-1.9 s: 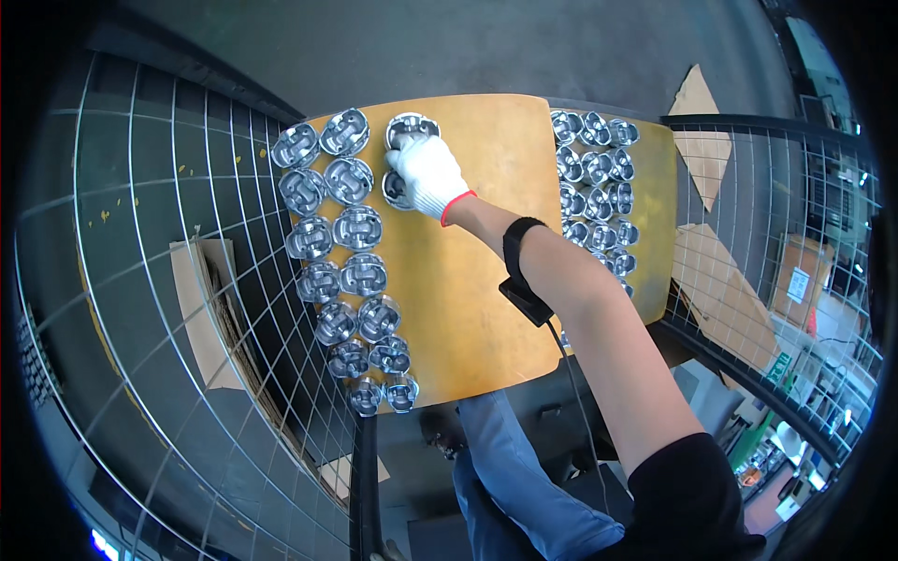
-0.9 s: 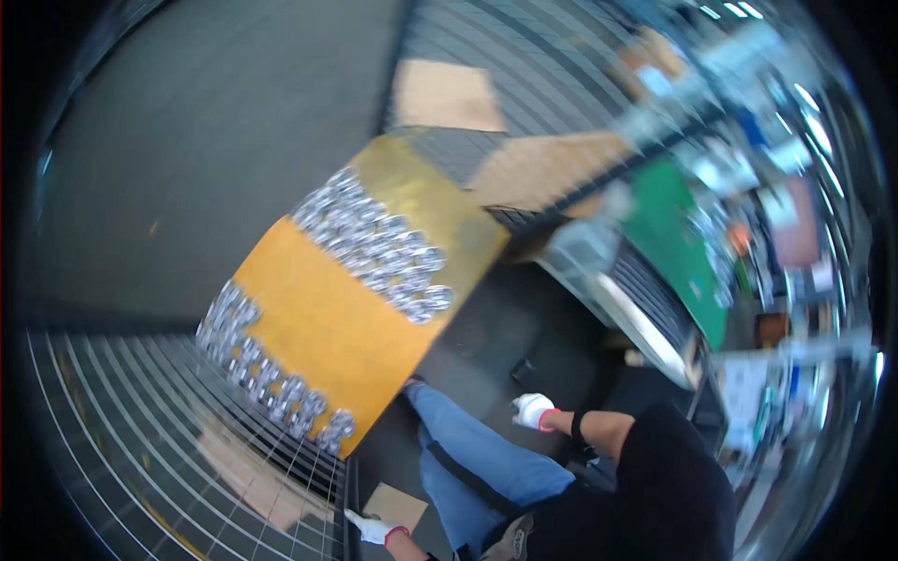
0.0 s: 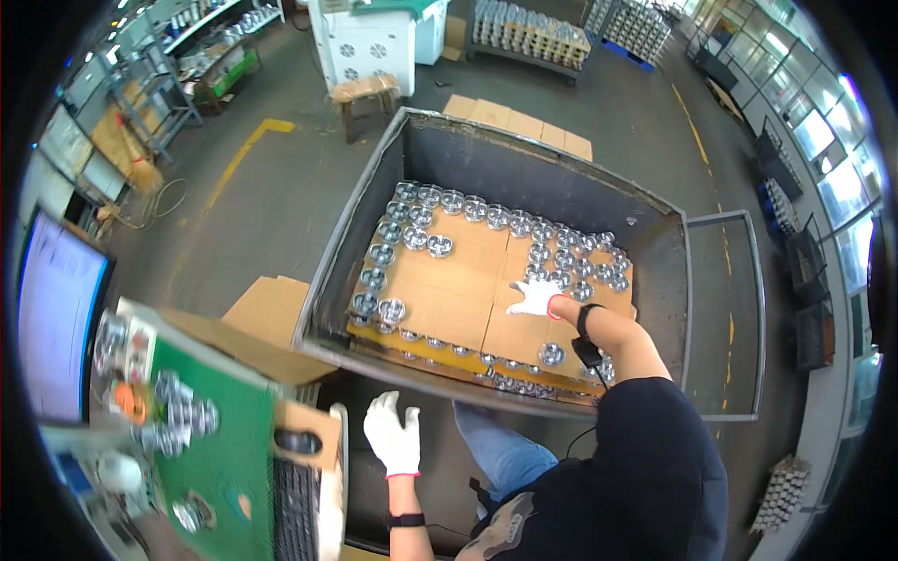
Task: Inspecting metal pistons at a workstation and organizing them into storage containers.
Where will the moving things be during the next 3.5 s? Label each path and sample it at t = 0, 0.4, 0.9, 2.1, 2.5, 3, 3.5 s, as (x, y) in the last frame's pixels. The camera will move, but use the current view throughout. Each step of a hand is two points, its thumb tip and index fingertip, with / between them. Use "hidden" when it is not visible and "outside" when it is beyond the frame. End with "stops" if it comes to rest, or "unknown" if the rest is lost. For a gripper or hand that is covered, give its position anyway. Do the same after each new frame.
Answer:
bunch of three silver metal pistons: (452, 202) (452, 202) (440, 208) (469, 376) (335, 504) (211, 464) (208, 462)
left hand: (409, 416)/(392, 402) (402, 377)/(398, 365) (408, 377)/(401, 368) (431, 453)/(422, 448) outside outside outside
right hand: (504, 315)/(510, 284) (433, 238)/(447, 222) (420, 221)/(426, 205) (481, 380)/(468, 358) (339, 494)/(325, 481) (216, 472)/(208, 451) outside/(263, 555)

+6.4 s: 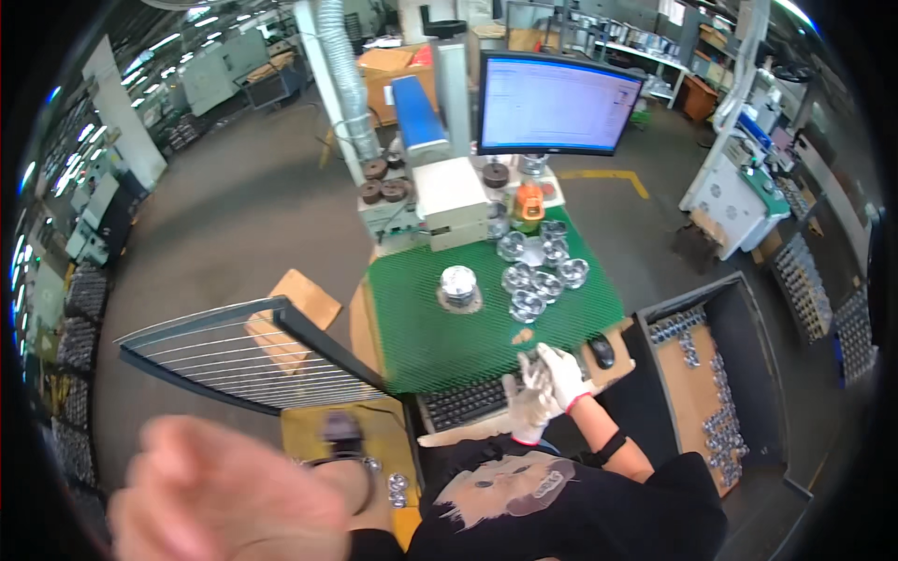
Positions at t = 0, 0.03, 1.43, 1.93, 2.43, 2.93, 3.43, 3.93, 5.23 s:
white work glove with red cuff: (529, 404) (530, 402) (544, 404) (554, 408) (587, 399) (602, 506) (592, 510) hidden (622, 471)
right hand: (542, 346)/(533, 356) (541, 347)/(533, 356) (550, 362)/(547, 363) (558, 361)/(553, 368) (578, 390)/(581, 395) (529, 463)/(531, 467) (530, 465)/(532, 469) (548, 473)/(552, 476) (595, 494)/(598, 484)

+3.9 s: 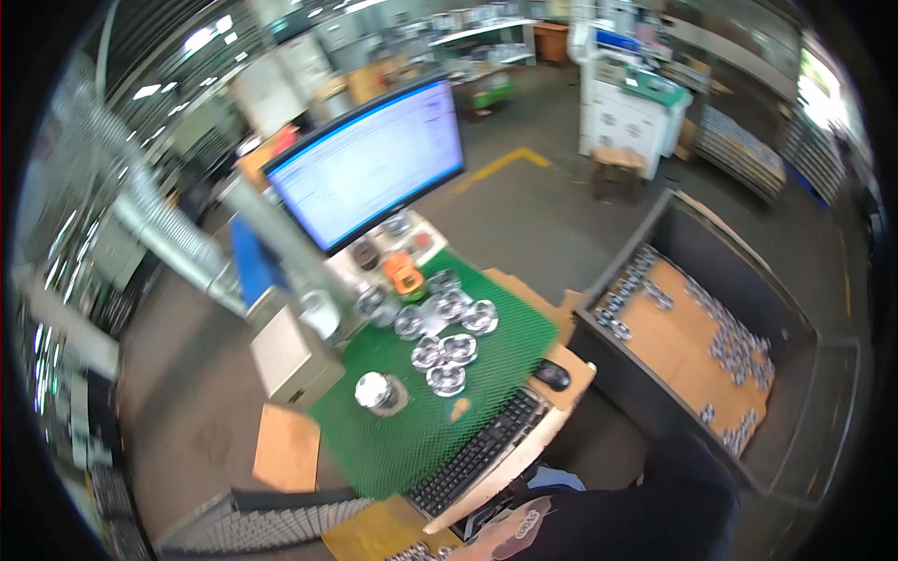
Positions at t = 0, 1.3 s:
right hand: (575, 494)/(580, 494) (625, 496)/(624, 485)

